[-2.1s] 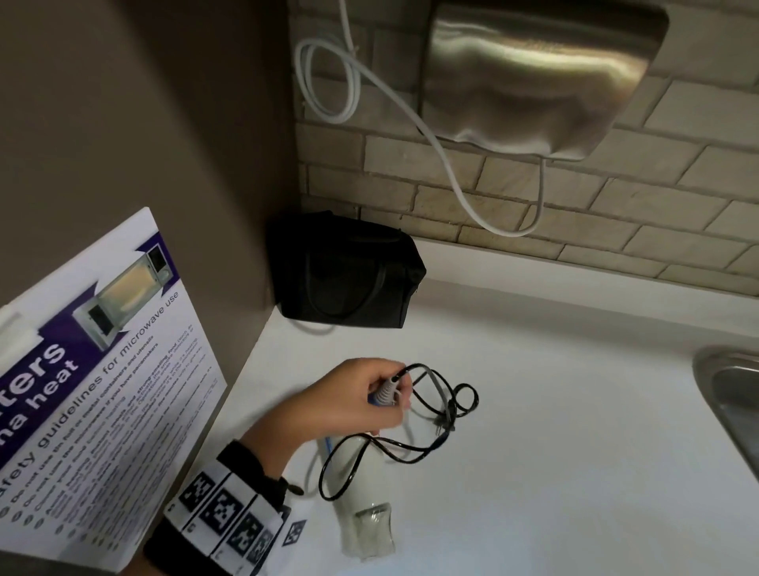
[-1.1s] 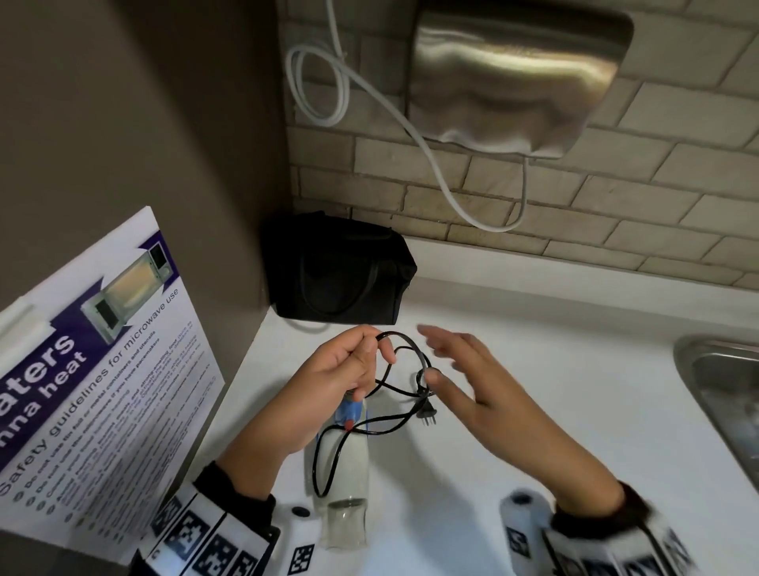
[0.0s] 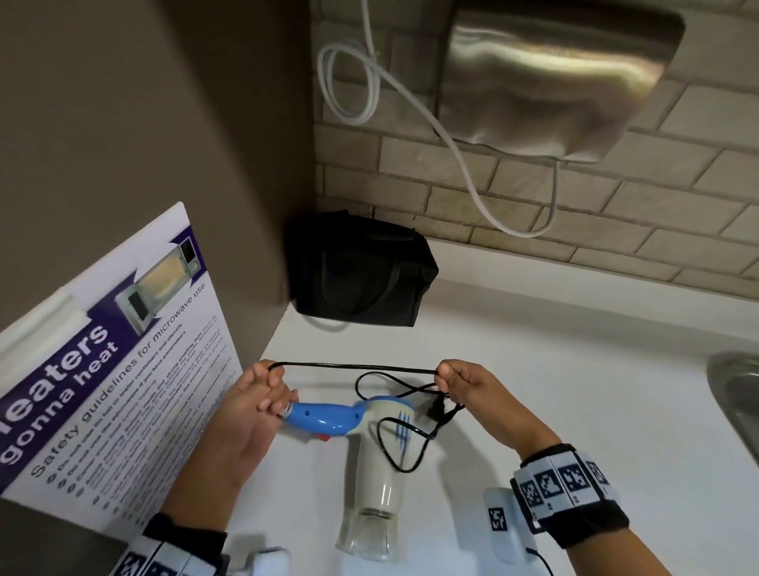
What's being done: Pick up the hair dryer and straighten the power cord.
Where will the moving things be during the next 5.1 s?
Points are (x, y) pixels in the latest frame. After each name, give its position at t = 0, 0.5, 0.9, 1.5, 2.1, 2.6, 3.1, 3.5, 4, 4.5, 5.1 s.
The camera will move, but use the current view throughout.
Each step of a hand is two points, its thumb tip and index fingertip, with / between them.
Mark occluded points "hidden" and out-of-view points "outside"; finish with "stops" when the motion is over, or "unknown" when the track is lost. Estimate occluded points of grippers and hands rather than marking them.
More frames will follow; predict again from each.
white and blue hair dryer with black power cord: (375, 451) (387, 471) (387, 474) (400, 479) stops
left hand: (272, 384)/(272, 385) (274, 400)/(266, 401) (272, 422)/(260, 410) (388, 379)/(389, 349) (374, 332)/(392, 353) (375, 347)/(395, 354) (383, 321)/(392, 345) (316, 295)/(339, 315) (285, 297)/(308, 306) (252, 292)/(270, 296) (324, 320)/(349, 326)
right hand: (440, 363)/(447, 392) (440, 373)/(445, 399) (442, 381)/(446, 403) (431, 359)/(427, 367) (432, 369)/(416, 389) (450, 361)/(440, 385) (407, 412)/(394, 422) (436, 411)/(420, 422) (456, 397)/(452, 411) (489, 397)/(484, 414) (445, 373)/(436, 298)

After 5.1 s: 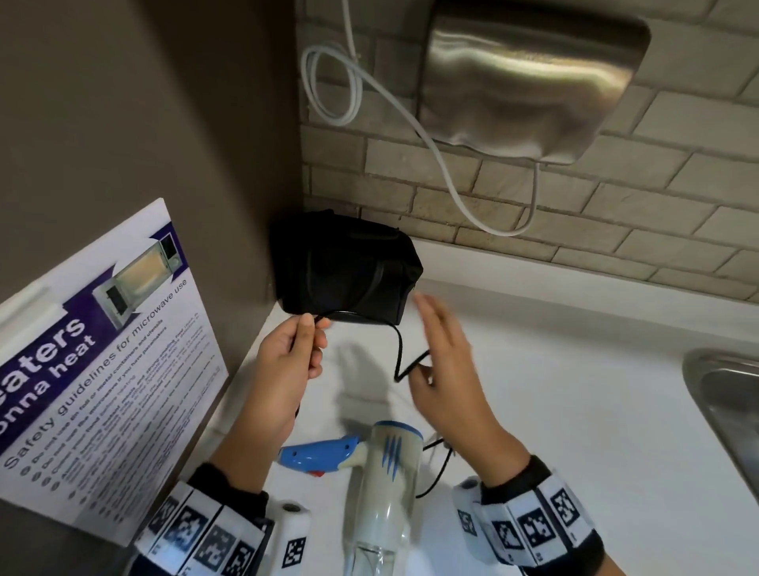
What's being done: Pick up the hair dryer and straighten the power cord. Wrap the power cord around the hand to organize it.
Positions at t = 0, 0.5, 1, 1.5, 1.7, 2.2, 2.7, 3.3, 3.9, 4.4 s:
left hand: (307, 316)/(332, 323) (321, 320)/(345, 331) (285, 306)/(301, 316) (247, 308)/(255, 301) (237, 306)/(238, 308) (236, 339)/(243, 347) (242, 353)/(246, 359) (282, 375)/(288, 383) (379, 367)/(396, 373) (298, 339)/(307, 350)
right hand: (426, 367)/(416, 294) (358, 338)/(349, 296) (385, 354)/(361, 350) (414, 369)/(395, 363) (432, 370)/(414, 364) (464, 365)/(456, 368) (475, 361)/(466, 368) (469, 335)/(452, 346) (414, 355)/(414, 376) (426, 363)/(424, 372)

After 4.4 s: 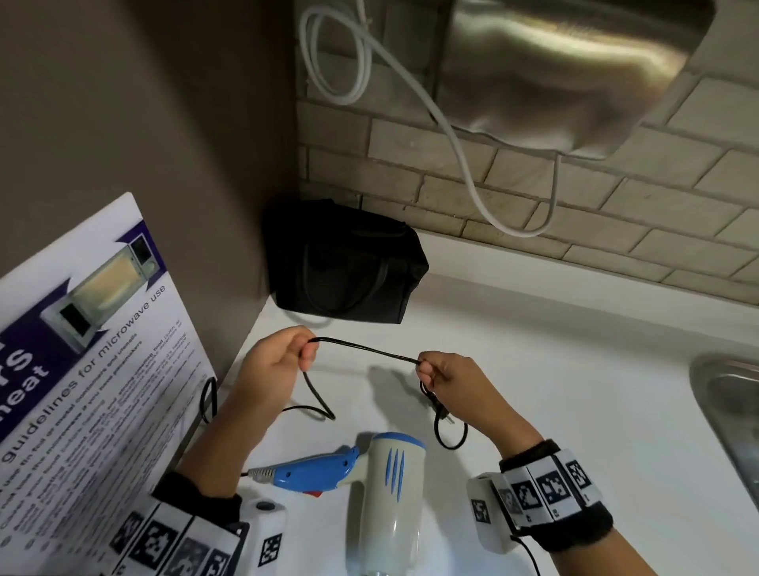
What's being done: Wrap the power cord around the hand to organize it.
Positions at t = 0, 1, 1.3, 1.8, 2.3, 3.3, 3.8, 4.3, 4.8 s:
left hand: (293, 348)/(304, 363) (349, 392)/(372, 392) (316, 372)/(334, 382) (320, 364)/(328, 380) (275, 344)/(287, 370) (388, 386)/(398, 402) (318, 351)/(332, 372) (392, 375)/(396, 390) (385, 370)/(384, 373)
right hand: (431, 373)/(430, 385) (411, 407)/(406, 409) (416, 366)/(419, 384) (402, 374)/(429, 403) (436, 365)/(443, 393) (409, 369)/(416, 396) (433, 366)/(427, 396) (413, 378)/(409, 378) (422, 389)/(411, 374)

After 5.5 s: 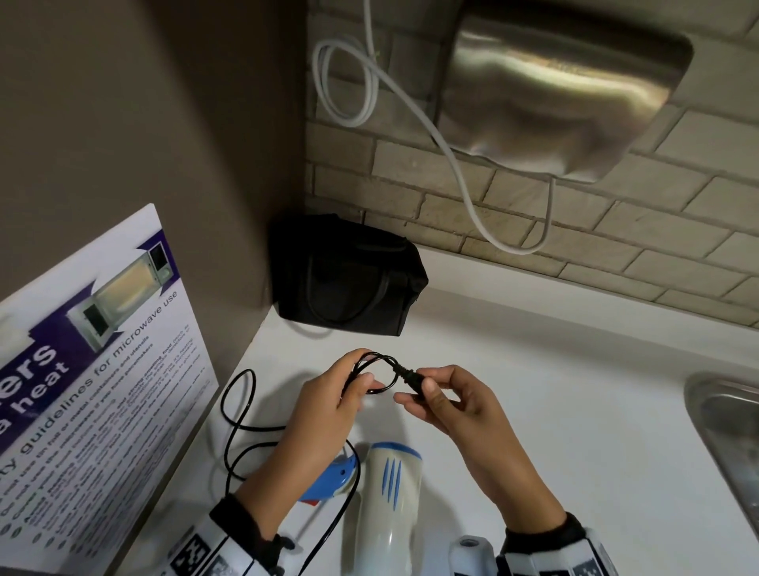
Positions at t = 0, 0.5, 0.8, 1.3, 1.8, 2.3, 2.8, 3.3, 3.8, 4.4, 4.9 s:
left hand: (368, 372)/(380, 354) (384, 377)/(389, 360) (355, 361)/(371, 336) (383, 368)/(404, 337) (397, 390)/(389, 333) (373, 379)/(377, 343) (355, 370)/(374, 360) (356, 355)/(377, 367) (340, 355)/(360, 384) (300, 338)/(325, 346) (321, 379)/(336, 364)
right hand: (429, 380)/(417, 377) (402, 387)/(404, 380) (397, 395)/(392, 384) (384, 410)/(384, 387) (402, 382)/(404, 401) (383, 411)/(401, 424) (442, 369)/(450, 351) (422, 390)/(414, 374) (395, 386)/(378, 394) (453, 377)/(443, 386) (494, 394)/(483, 384)

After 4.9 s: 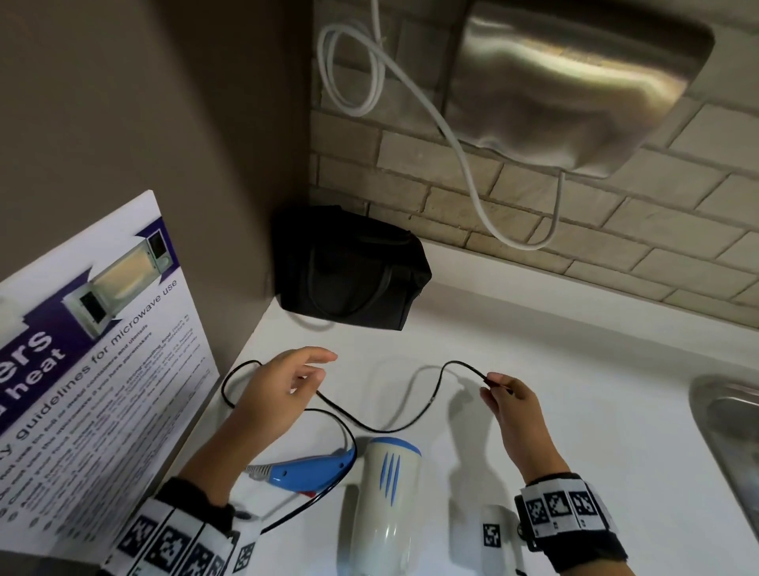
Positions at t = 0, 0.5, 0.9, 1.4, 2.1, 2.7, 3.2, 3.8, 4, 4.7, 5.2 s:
white and blue hair dryer with black power cord: (382, 490) (377, 495) (379, 496) (365, 520) (385, 503) (380, 523) (376, 505) (374, 497) (381, 497) (394, 503) (374, 484)
left hand: (321, 372)/(336, 357) (271, 393)/(290, 390) (253, 435)/(238, 437) (307, 446)/(324, 436) (259, 402)/(283, 405) (319, 369)/(350, 344) (283, 315)/(306, 279) (298, 299)/(311, 277) (296, 279)/(339, 285) (374, 329)/(395, 299) (310, 302)/(306, 252)
right hand: (495, 391)/(485, 380) (498, 398)/(499, 383) (421, 392)/(413, 370) (310, 427)/(292, 416) (387, 380)/(378, 353) (349, 363)/(354, 381) (387, 413)/(398, 426) (372, 371)/(372, 378) (360, 322)/(350, 322) (311, 330)/(286, 346) (342, 383)/(361, 397)

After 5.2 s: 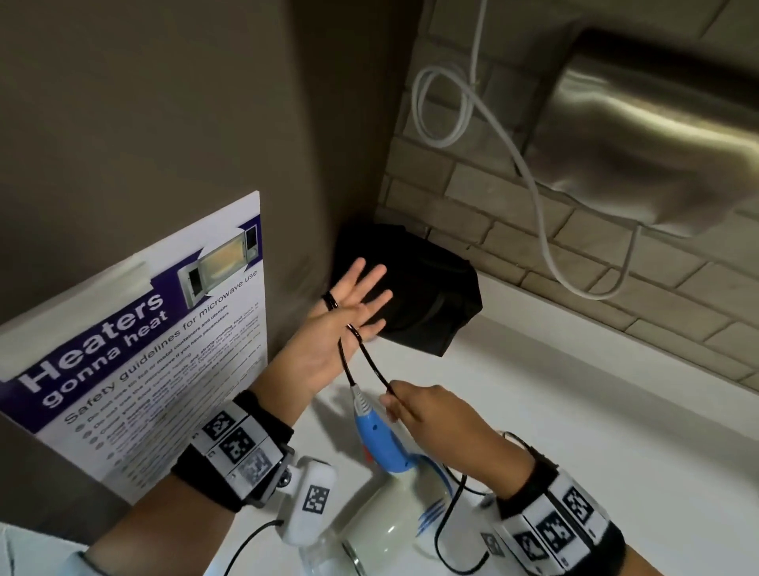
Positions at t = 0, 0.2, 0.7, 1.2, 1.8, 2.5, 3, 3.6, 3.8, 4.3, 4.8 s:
white and blue hair dryer with black power cord: (398, 501) (398, 501) (415, 523) (427, 531) (403, 515) (409, 520) (428, 529) (425, 530) (419, 532) (370, 498) (381, 503)
left hand: (366, 311)/(370, 264) (358, 294)/(354, 260) (357, 282)/(435, 344) (440, 366)/(477, 367) (379, 319)/(375, 263) (366, 327)/(351, 281) (385, 320)/(431, 340) (425, 375)/(463, 350) (429, 381)/(472, 347) (363, 306)/(371, 252) (346, 302)/(346, 264)
right hand: (383, 394)/(399, 412) (396, 414)/(410, 422) (386, 315)/(386, 321) (394, 361)/(389, 390) (396, 406)/(394, 413) (407, 431)/(406, 438) (415, 347)/(415, 339) unknown

